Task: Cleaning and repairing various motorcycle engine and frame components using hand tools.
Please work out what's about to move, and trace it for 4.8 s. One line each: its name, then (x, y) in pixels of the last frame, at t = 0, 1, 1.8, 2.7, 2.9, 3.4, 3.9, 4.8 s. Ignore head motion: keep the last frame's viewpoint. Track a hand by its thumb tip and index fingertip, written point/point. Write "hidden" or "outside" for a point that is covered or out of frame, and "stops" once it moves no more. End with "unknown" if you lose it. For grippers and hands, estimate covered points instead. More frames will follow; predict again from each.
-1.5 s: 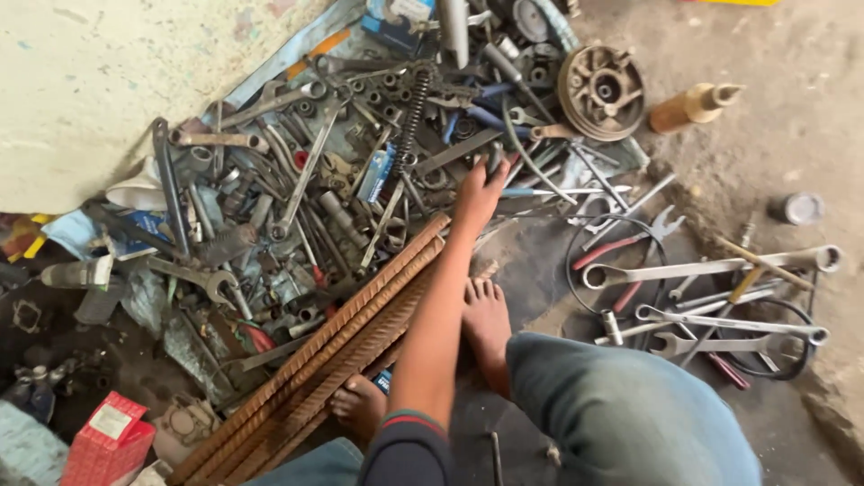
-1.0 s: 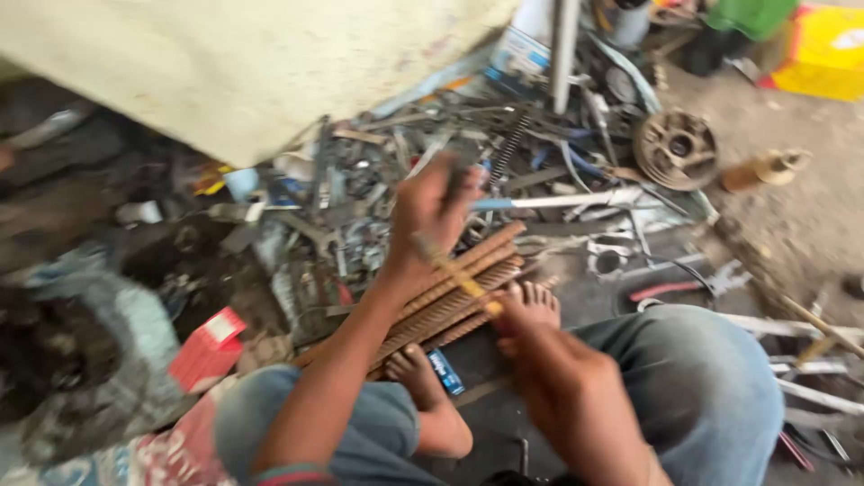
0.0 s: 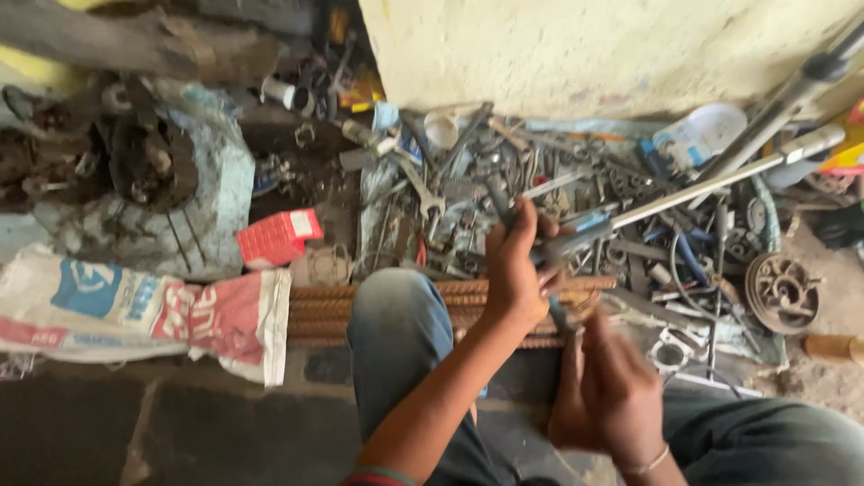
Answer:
yellow and pink toothbrush: (578, 308) (766, 251) (738, 255) (686, 276) (676, 278) (744, 287) (863, 281) (654, 290)
long T-handle socket wrench: (668, 203) (697, 210) (693, 220) (668, 232) (676, 235) (677, 237) (676, 235) (713, 199)
left hand: (519, 202)/(546, 237) (513, 199)/(549, 242) (522, 204)/(543, 247) (497, 194)/(505, 244) (490, 194)/(497, 246) (488, 198)/(496, 251) (478, 195)/(488, 250) (562, 243)/(566, 259)
right hand: (602, 329)/(616, 295) (710, 312)/(731, 284) (726, 301)/(752, 270) (691, 320)/(720, 283) (711, 322)/(742, 284) (754, 328)/(795, 292) (819, 329)/outside (642, 358)/(646, 336)

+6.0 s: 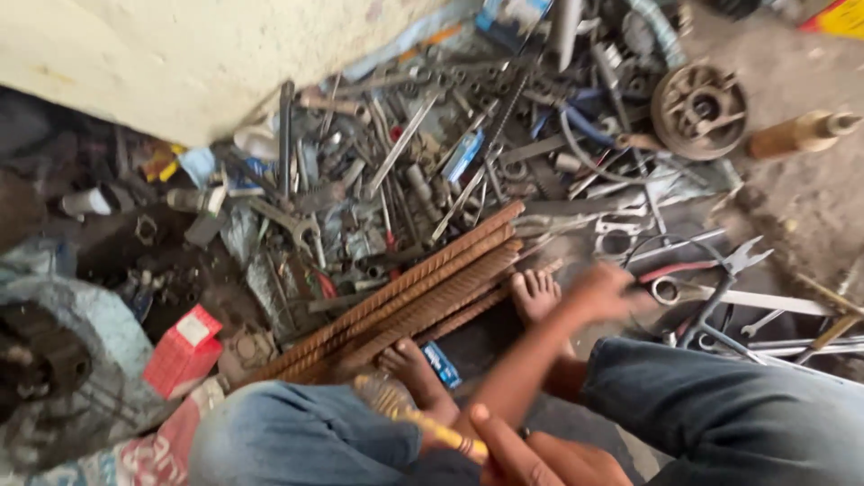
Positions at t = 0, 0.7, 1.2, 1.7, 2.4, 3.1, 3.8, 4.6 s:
yellow and pink toothbrush: (432, 427) (415, 480) (433, 450) (485, 365) (435, 428) (485, 371) (463, 374) (513, 365)
small gray metal block: hidden (458, 184) (456, 193) (408, 291) (395, 328) (430, 332) (410, 329) (364, 425)
left hand: (648, 290)/(620, 272) (477, 213)/(474, 194) (454, 190)/(453, 161) (324, 245)/(413, 253) (321, 302)/(401, 283) (366, 328)/(451, 301) (333, 308)/(410, 294) (265, 371)/(384, 369)
right hand: (497, 273)/(494, 262) (517, 406)/(515, 389) unknown

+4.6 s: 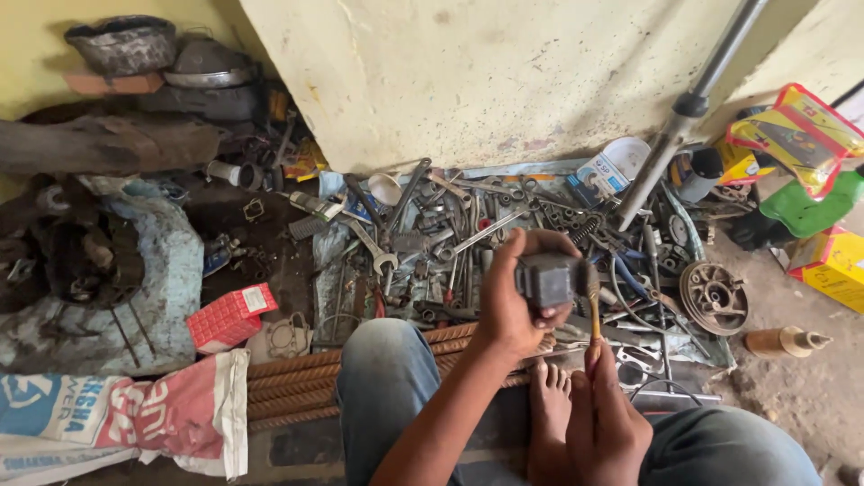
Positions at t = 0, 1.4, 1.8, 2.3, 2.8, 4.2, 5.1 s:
yellow and pink toothbrush: (595, 319) (599, 315) (582, 318) (571, 322) (596, 329) (611, 324) (593, 333)
small gray metal block: (548, 279) (560, 280) (566, 280) (576, 278) (578, 274) stops
left hand: (521, 233)/(569, 256) (539, 243)/(552, 217) (552, 248)/(560, 220) (530, 238)/(601, 259) (535, 245)/(602, 269) (562, 249)/(594, 265) (564, 256)/(594, 264)
right hand: (589, 366)/(611, 338) (563, 373)/(599, 341) (574, 373)/(600, 348) (577, 381)/(592, 348) (585, 370)/(607, 340) (594, 368)/(619, 337) (570, 377)/(598, 351)

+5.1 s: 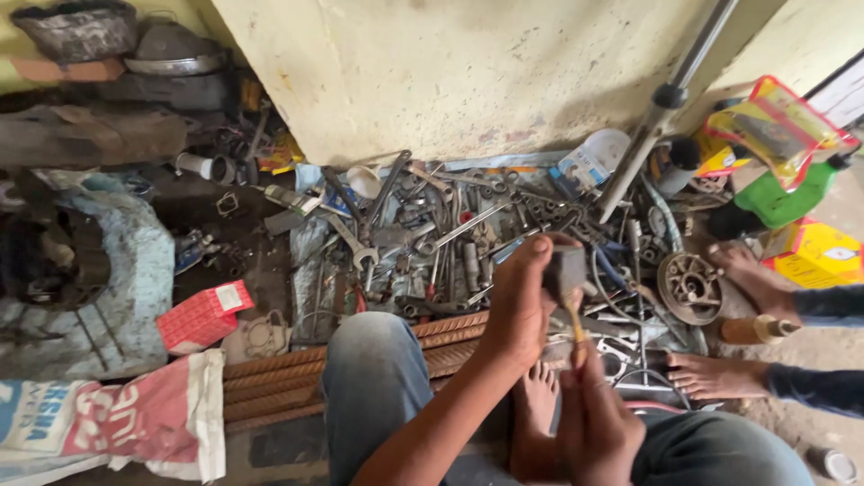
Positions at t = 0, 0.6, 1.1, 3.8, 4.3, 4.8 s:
yellow and pink toothbrush: (576, 327) (596, 298) (562, 322) hidden hidden (492, 381)
small gray metal block: (567, 269) (561, 275) (526, 263) hidden hidden hidden
black flat metal holder tool: hidden hidden hidden hidden (536, 182) (568, 186)
dark steel socket wrench bar: hidden hidden hidden (525, 271) (520, 181) (511, 181)
left hand: (546, 249)/(576, 256) (535, 253)/(568, 259) (514, 242)/(545, 251) (537, 280)/(531, 291) (527, 196)/(534, 211) (529, 190)/(514, 233)
right hand: (554, 373)/(582, 345) (569, 367)/(591, 330) (554, 372)/(572, 335) unknown

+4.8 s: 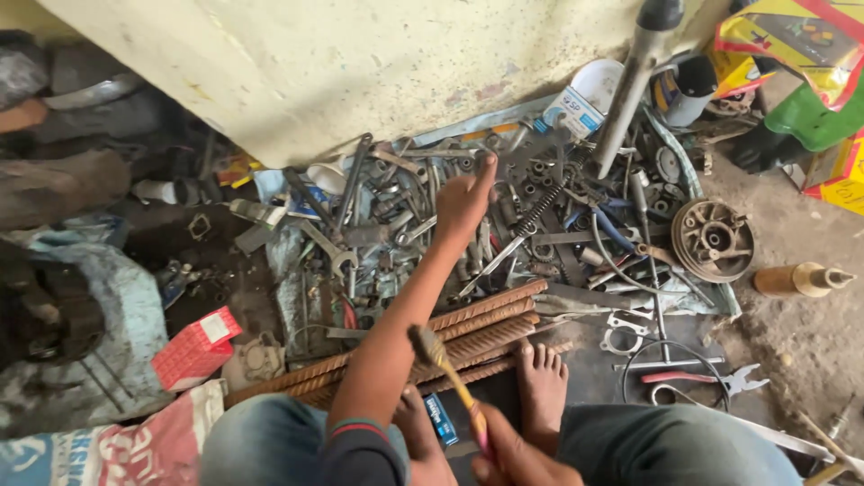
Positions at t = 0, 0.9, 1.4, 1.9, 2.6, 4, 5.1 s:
yellow and pink toothbrush: (459, 386) (477, 372) (502, 381) (459, 427) (556, 379) (535, 380) (544, 384)
black flat metal holder tool: (537, 146) (405, 397) (401, 430) (414, 393) hidden (344, 382) (344, 382)
dark steel socket wrench bar: (470, 153) (418, 351) (388, 400) (387, 380) (392, 347) (434, 406) (419, 431)
left hand: (489, 161)/(485, 209) (409, 405)/(409, 390) (338, 390)/(386, 437) (348, 358)/(407, 377) (415, 298)/(403, 317) (396, 367)/(461, 368) (416, 413)/(463, 406)
right hand: outside/(487, 444) (493, 431)/(491, 387) (507, 436)/(497, 397) outside/(462, 441) (549, 454)/(531, 407) (533, 429)/(533, 394) (541, 442)/(559, 407)

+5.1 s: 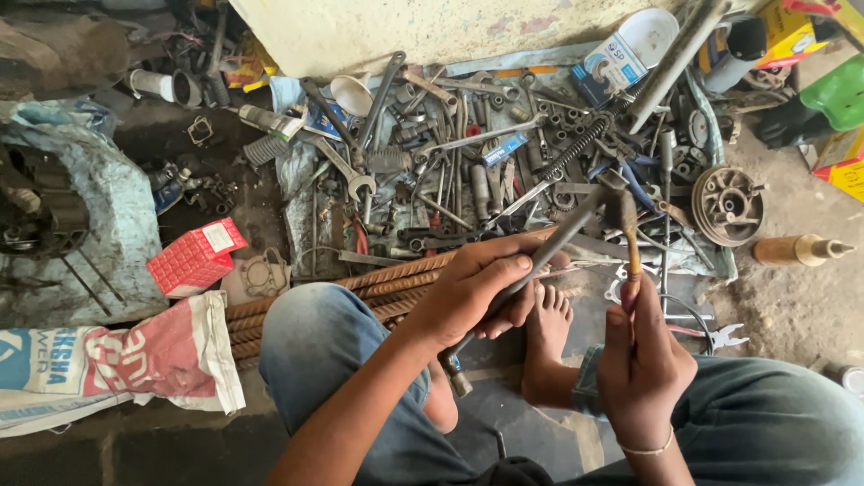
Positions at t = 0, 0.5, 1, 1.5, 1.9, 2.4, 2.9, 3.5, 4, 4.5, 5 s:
yellow and pink toothbrush: (632, 251) (650, 258) (627, 257) (617, 253) (602, 258) (590, 247) (605, 248) (604, 266) (594, 273) (588, 279) (603, 273)
dark steel socket wrench bar: (520, 278) (521, 267) (497, 251) (468, 247) (445, 251) (436, 260) (450, 254) (473, 255) (476, 258) (481, 273) (518, 338)
left hand: (522, 259)/(563, 260) (517, 271)/(544, 261) (499, 268)/(504, 230) (485, 254)/(493, 227) (472, 246)/(478, 238) (485, 244)/(464, 261) (488, 257)/(482, 258) (500, 263)/(499, 238) (494, 268)/(499, 239) (507, 280)/(494, 273) (533, 326)/(527, 354)
right hand: (619, 303)/(645, 269) (638, 304)/(667, 268) (621, 303)/(642, 266) (613, 300)/(633, 263) (602, 301)/(618, 263) (591, 300)/(608, 260) (594, 317)/(605, 275) (623, 330)/(579, 295) (621, 332)/(570, 303) (616, 338)/(565, 308) (627, 333)/(588, 315)

